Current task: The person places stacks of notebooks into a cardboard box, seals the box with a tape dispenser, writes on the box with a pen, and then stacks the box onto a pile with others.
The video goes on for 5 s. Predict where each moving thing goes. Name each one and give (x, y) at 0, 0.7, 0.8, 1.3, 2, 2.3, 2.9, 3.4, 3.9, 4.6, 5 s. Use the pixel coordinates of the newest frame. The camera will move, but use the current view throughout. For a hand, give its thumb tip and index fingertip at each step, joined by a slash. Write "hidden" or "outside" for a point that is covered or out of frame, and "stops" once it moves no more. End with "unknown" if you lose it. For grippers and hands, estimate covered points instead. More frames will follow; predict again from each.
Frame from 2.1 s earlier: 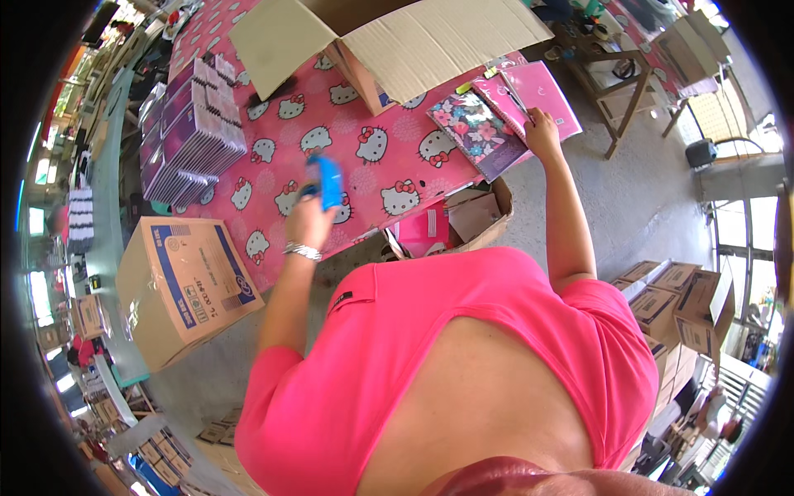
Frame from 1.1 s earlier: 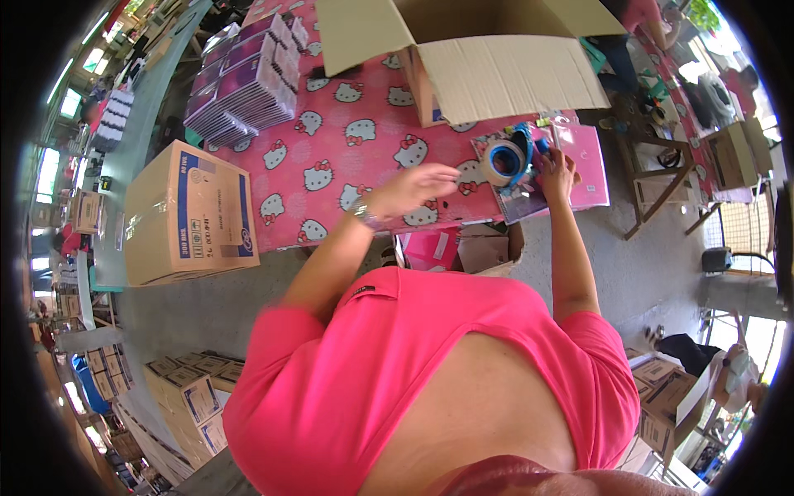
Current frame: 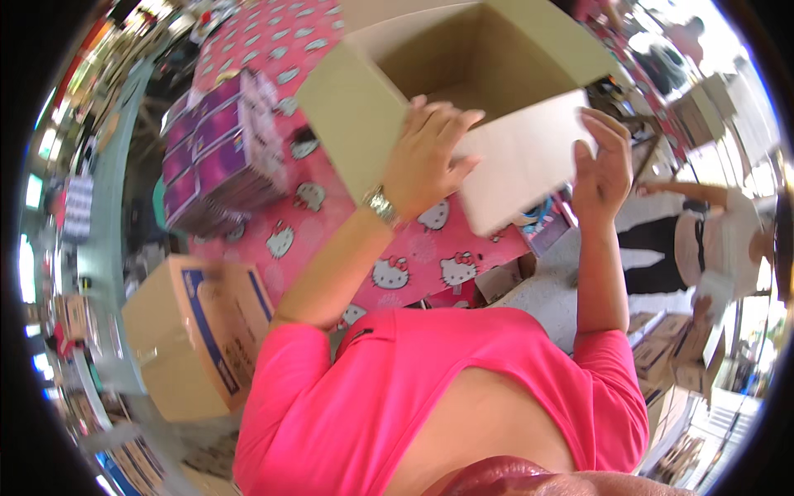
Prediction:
open cardboard box: (465, 99) (461, 123) stops
purple notebook pack: (230, 161) (239, 161) (240, 162) (242, 160) (465, 79) hidden hidden hidden (438, 99) stops
purple notebook pack: hidden (249, 182) (250, 183) (216, 218) (299, 90) (435, 26) (445, 115) (430, 109) (411, 102) stops
purple notebook pack: hidden (268, 188) (270, 188) (196, 271) (230, 150) (361, 71) (396, 40) (417, 35) (474, 55) (468, 88) (478, 104)
left hand: (474, 155)/(468, 116) (224, 174)/(243, 163) (227, 174)/(246, 162) (212, 240)/(226, 204) (247, 134)/(286, 84) (296, 60)/(321, 44) (350, 20)/(382, 11) (375, 13)/outside (358, 24)/(351, 9) (285, 180)/(284, 172) (289, 185)/(289, 176)
right hand: (573, 148)/(581, 128) (274, 140)/(261, 156) (278, 139)/(266, 154) (237, 207)/(276, 121) (457, 67)/(458, 48) (438, 4)/(406, 21) (446, 108)/(452, 113) outside (442, 48)/(456, 21) (458, 88)/(454, 71) (456, 86)/(459, 53)

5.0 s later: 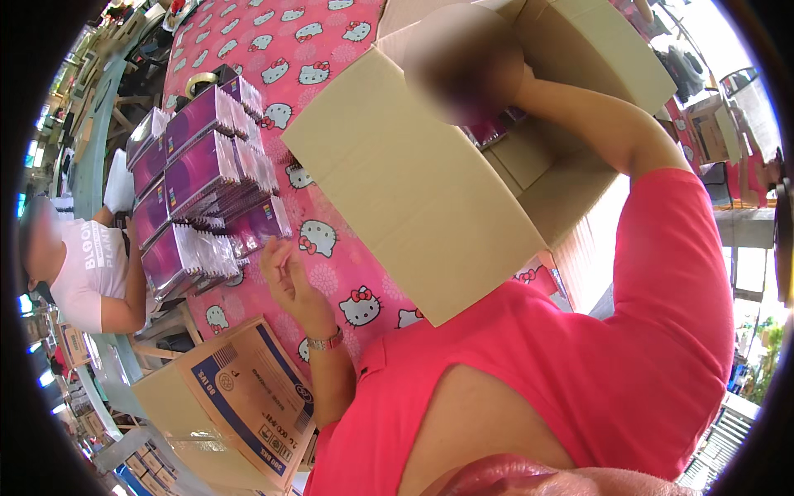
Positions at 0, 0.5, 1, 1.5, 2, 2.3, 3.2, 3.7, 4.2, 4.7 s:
purple notebook pack: (506, 118) (501, 101) hidden hidden hidden hidden (506, 95) stops
purple notebook pack: (180, 257) (180, 257) (167, 265) (185, 258) (333, 304) (578, 165) (481, 182) (477, 192) (501, 196) (501, 196)
purple notebook pack: hidden hidden (191, 273) (209, 279) (285, 367) (350, 321) (347, 161) (383, 155) (561, 93) (514, 165)
purple notebook pack: hidden hidden (204, 280) (219, 315) (250, 373) (287, 382) (243, 237) (269, 228) (476, 123) (571, 81)
left hand: (293, 256)/(290, 244) (295, 282)/(290, 273) (170, 289)/(191, 293) (175, 297)/(181, 279) (253, 341)/(264, 279) (297, 307)/(331, 250) (254, 216)/(295, 153) (252, 215)/(291, 145) (394, 87)/(392, 49) (537, 71)/(437, 5)
right hand: (484, 96)/(488, 53) (488, 88)/(489, 76) (164, 220)/(190, 220) (207, 208)/(216, 210) (318, 371)/(326, 245) (660, 141)/(601, 85) (504, 187)/(467, 160) (495, 197)/(478, 180) (530, 76)/(495, 86) (521, 158)/(530, 166)

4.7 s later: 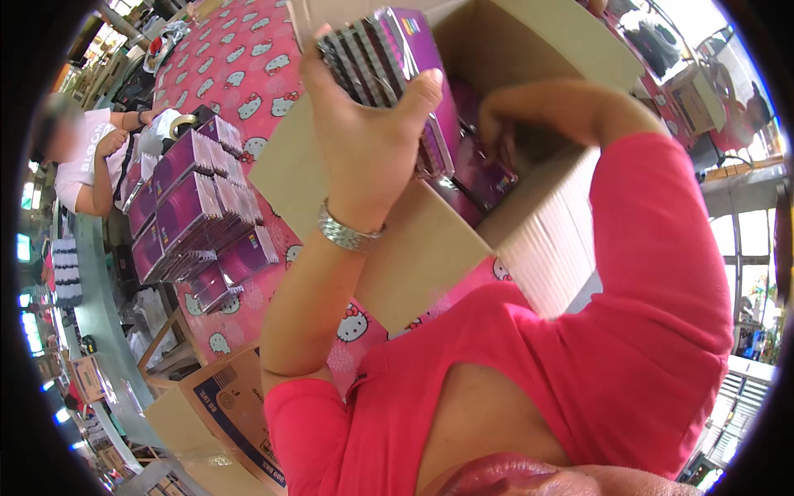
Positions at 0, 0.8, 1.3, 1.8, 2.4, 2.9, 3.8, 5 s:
purple notebook pack: (248, 253) (248, 253) (248, 253) (249, 255) (218, 207) (451, 129) hidden hidden
purple notebook pack: (397, 87) (515, 134) (504, 149) (504, 149) (504, 149) hidden hidden hidden
purple notebook pack: (213, 285) (213, 285) (213, 285) (213, 285) (213, 285) (216, 278) (476, 85) hidden
purple notebook pack: (189, 207) (189, 207) (189, 207) (189, 207) (189, 207) (189, 207) (189, 207) (208, 213)
left hand: (444, 75)/(348, 34) (221, 218)/(192, 206) (236, 292)/(230, 294) (239, 252)/(245, 254) (150, 314)/(123, 233) (210, 266)/(218, 304) (188, 271)/(186, 249) (196, 235)/(200, 239)
right hand: (489, 160)/(501, 167) (517, 122)/(515, 108) (513, 136)/(505, 114) (502, 115)/(496, 108) (289, 213)/(249, 95) (410, 123)/(425, 134) (436, 85)/(428, 24) (229, 163)/(231, 183)

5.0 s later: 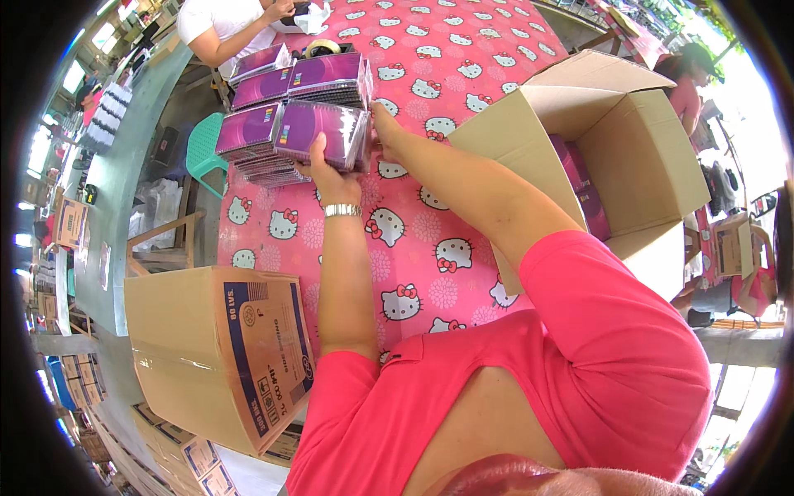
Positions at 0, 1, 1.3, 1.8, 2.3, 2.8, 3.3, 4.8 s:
purple notebook pack: (320, 131) (597, 162) (597, 162) (597, 162) hidden hidden hidden hidden
purple notebook pack: (347, 155) (567, 139) (659, 179) (567, 228) (571, 227) hidden hidden hidden
purple notebook pack: hidden (461, 105) (592, 125) (533, 118) (624, 163) (584, 228) (678, 245) hidden
purple notebook pack: hidden hidden (528, 171) (528, 171) (378, 148) (340, 146) (466, 87) hidden
left hand: (321, 137)/(304, 147) (419, 132)/(490, 91) (581, 134)/(588, 111) (523, 131)/(527, 99) (415, 85)/(388, 73) (331, 136)/(339, 148) (459, 100)/(402, 66) (249, 138)/(248, 150)
right hand: (370, 102)/(356, 120) (621, 137)/(619, 127) (649, 155)/(630, 100) (573, 234)/(567, 222) (635, 161)/(634, 126) (585, 204)/(590, 210) (715, 163)/(685, 42) (303, 111)/(288, 136)

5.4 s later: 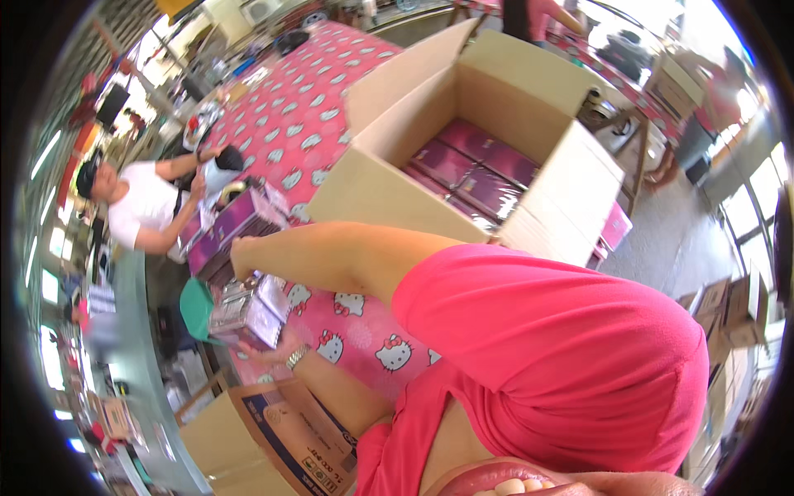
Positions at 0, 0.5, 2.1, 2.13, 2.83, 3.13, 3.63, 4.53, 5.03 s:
purple notebook pack: (254, 304) (343, 188) hidden hidden hidden hidden hidden hidden hidden
purple notebook pack: (248, 322) (285, 293) (448, 164) (448, 164) hidden hidden hidden hidden hidden
purple notebook pack: (246, 337) (239, 330) (358, 188) (368, 180) (449, 135) (444, 131) hidden hidden hidden
purple notebook pack: hidden hidden (267, 308) (267, 308) (255, 310) (259, 316) (292, 221) (458, 213) (458, 213)
purple notebook pack: (233, 235) (233, 235) (233, 235) (233, 235) (233, 235) (233, 235) (233, 235) (241, 229) (480, 140)
left hand: (238, 344)/(228, 326) (238, 327)/(238, 279) (319, 218)/(314, 193) (322, 213)/(308, 191) (240, 306)/(257, 316) (252, 308)/(258, 313) (302, 228)/(269, 202) (237, 228)/(241, 223) (234, 230)/(245, 236)
right hand: (246, 283)/(248, 272) (296, 188)/(298, 159) (364, 127)/(336, 118) (375, 133)/(346, 108) (447, 157)/(441, 135) (438, 137)/(437, 126) (364, 189)/(312, 87) (381, 143)/(388, 131) (465, 134)/(471, 119)

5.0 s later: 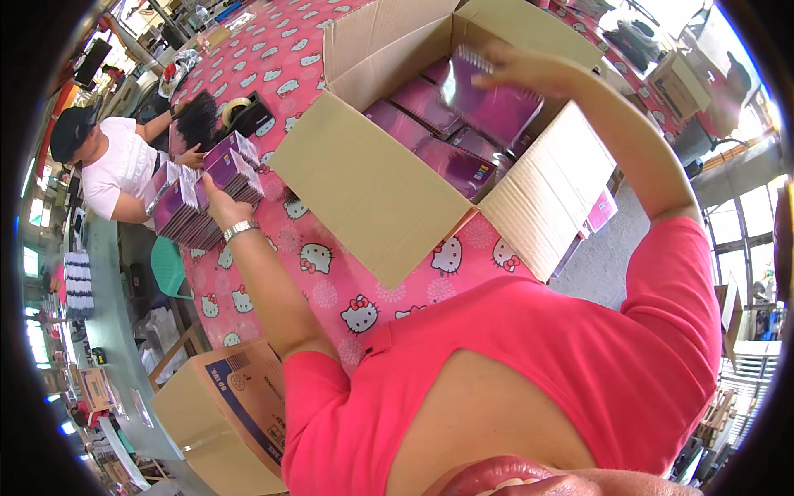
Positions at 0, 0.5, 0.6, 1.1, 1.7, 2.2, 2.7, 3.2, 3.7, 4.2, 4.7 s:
purple notebook pack: (490, 97) (486, 141) (487, 136) (479, 144) stops
purple notebook pack: (230, 174) (224, 186) (226, 188) (241, 116) (512, 108) (491, 115) stops
purple notebook pack: hidden hidden hidden hidden (237, 192) (223, 184) (418, 82) (383, 115) stops
purple notebook pack: (175, 201) (175, 201) (175, 201) (175, 201) (175, 201) (175, 201) (181, 209) (183, 220) (433, 40) (429, 87) (382, 86)
purple notebook pack: hidden hidden hidden hidden hidden hidden hidden hidden (200, 210) (196, 219) (398, 40)
left hand: (205, 168)/(218, 174) (220, 181)/(231, 190) (224, 181)/(231, 185) (239, 142)/(245, 124) (222, 188)/(238, 194) (215, 196)/(224, 179) (168, 202)/(174, 223) (171, 220)/(177, 224) (175, 189)/(164, 189) (189, 213)/(196, 220) (231, 136)/(222, 112)
right hand: (474, 88)/(481, 74) (481, 116)/(487, 117) (483, 110)/(491, 114) (377, 92)/(375, 55) (509, 109)/(515, 93) (413, 75)/(410, 58) (439, 85)/(427, 27) (388, 77)/(391, 67) (438, 26)/outside (420, 76)/(417, 57) (409, 50)/outside

